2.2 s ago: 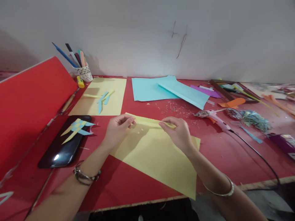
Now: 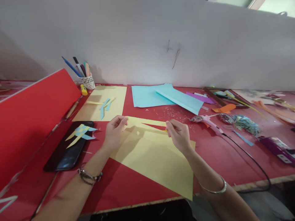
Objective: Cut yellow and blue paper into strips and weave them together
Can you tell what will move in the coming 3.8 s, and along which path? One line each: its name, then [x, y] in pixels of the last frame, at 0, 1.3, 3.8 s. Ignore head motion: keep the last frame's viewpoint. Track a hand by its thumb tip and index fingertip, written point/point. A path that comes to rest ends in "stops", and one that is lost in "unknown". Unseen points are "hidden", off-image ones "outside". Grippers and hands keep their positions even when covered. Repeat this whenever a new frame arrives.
large yellow paper sheet: [154, 156] [154, 156] [142, 165]
folded yellow paper strip: [147, 122] [149, 112] [149, 112]
scissors with red and yellow handles: [166, 131] hidden [164, 99]
left hand: [127, 117]/[126, 122] [125, 118]/[128, 123] [150, 189]/[153, 182]
right hand: [167, 122]/[170, 135] [153, 133]/[148, 122] [164, 101]/[165, 99]

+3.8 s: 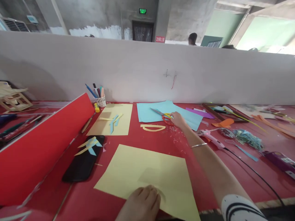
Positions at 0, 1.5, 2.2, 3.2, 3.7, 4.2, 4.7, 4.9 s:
large yellow paper sheet: [147, 176] [147, 160] stops
left hand: [155, 203]/[158, 196] [133, 171]/[124, 182] [124, 172]/[117, 181] [146, 211]/[148, 178] [118, 217]/[121, 179] [166, 208]/[160, 173] [168, 207]/[161, 174] [161, 208]/[157, 174]
right hand: [166, 116]/[166, 115] [161, 167]/[165, 174] [160, 165]/[165, 173] [160, 166]/[165, 173] [160, 167]/[165, 173] [160, 169]/[164, 172] [167, 165]/[172, 172] [167, 165]/[172, 172]

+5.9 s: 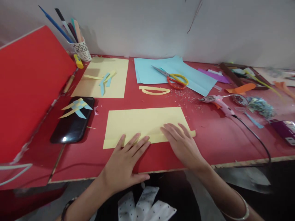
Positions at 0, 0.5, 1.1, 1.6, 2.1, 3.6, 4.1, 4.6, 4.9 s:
large yellow paper sheet: [146, 125] [147, 126] [146, 126] [145, 124] [150, 146] [155, 149] [155, 159] [153, 167] [140, 156]
left hand: [150, 177]/[151, 143] [135, 171]/[139, 143] [120, 161]/[122, 142] [145, 138]/[139, 142] [141, 145]/[125, 152] [98, 146]/[92, 159] [146, 151]/[144, 132] [165, 150]/[151, 153] [129, 135]/[125, 140]
right hand: [170, 138]/[159, 132] [172, 158]/[165, 139] [176, 143]/[174, 135] [156, 134]/[155, 138] [182, 135]/[181, 142] [182, 140]/[185, 146] [176, 144]/[175, 145] [182, 141]/[181, 152] [215, 123]/[210, 130]

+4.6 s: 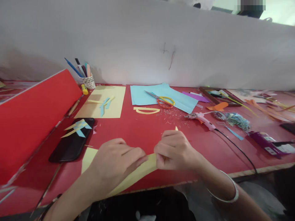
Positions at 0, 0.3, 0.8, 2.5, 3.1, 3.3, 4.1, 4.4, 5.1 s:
large yellow paper sheet: [138, 172] [130, 165] [139, 159] [142, 126] [146, 164] [142, 146] [148, 150] [150, 151] [145, 162]
left hand: [145, 154]/[139, 162] [120, 146]/[118, 152] [137, 143]/[134, 146] [85, 95]/[99, 104] [132, 112]/[129, 117] [119, 109]/[118, 112] [137, 126]/[134, 132] [118, 128]/[116, 135] [139, 136]/[134, 137]
right hand: [162, 149]/[162, 159] [189, 135]/[187, 141] [155, 140]/[162, 150] [155, 114]/[154, 114] [146, 124]/[141, 121] [148, 131]/[146, 133] [150, 130]/[155, 134] [152, 130]/[159, 134] [146, 138]/[150, 143]

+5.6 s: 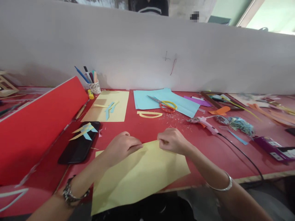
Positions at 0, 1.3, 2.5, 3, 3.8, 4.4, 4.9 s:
large yellow paper sheet: [141, 174] [150, 155] [145, 175] [144, 177] [147, 177] [146, 172] [145, 172]
left hand: [144, 145]/[137, 153] [129, 123]/[126, 122] [146, 118]/[146, 126] [144, 120]/[140, 128] [141, 119]/[134, 126] [137, 116]/[131, 123] [136, 116]/[130, 124]
right hand: [164, 141]/[165, 146] [151, 137]/[151, 128] [144, 119]/[145, 125] [142, 122]/[145, 128] [139, 129]/[147, 131] [141, 126]/[145, 134] [136, 128]/[145, 135]

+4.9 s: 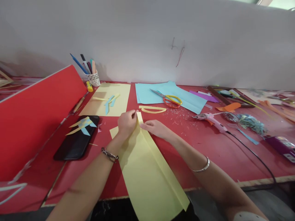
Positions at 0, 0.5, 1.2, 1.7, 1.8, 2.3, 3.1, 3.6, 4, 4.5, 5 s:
large yellow paper sheet: [147, 172] [149, 169] [147, 163] [146, 163] [146, 164] [147, 154] [146, 151] [145, 148] [144, 144] [140, 136] [139, 135]
left hand: [138, 111]/[131, 119] [136, 111]/[130, 118] [129, 108]/[124, 117] [129, 108]/[123, 116] [127, 107]/[123, 116] [122, 106]/[119, 115] [120, 105]/[117, 114] [118, 105]/[116, 114] [114, 104]/[114, 113] [109, 103]/[110, 111] [106, 103]/[108, 111]
right hand: [138, 125]/[148, 131] [144, 126]/[148, 132] [141, 124]/[147, 132] [144, 126]/[146, 132] [143, 126]/[146, 132] [150, 121]/[153, 130] [147, 125]/[151, 132] [148, 128]/[158, 131] [150, 126]/[162, 129] [156, 117]/[159, 124] [154, 120]/[160, 127]

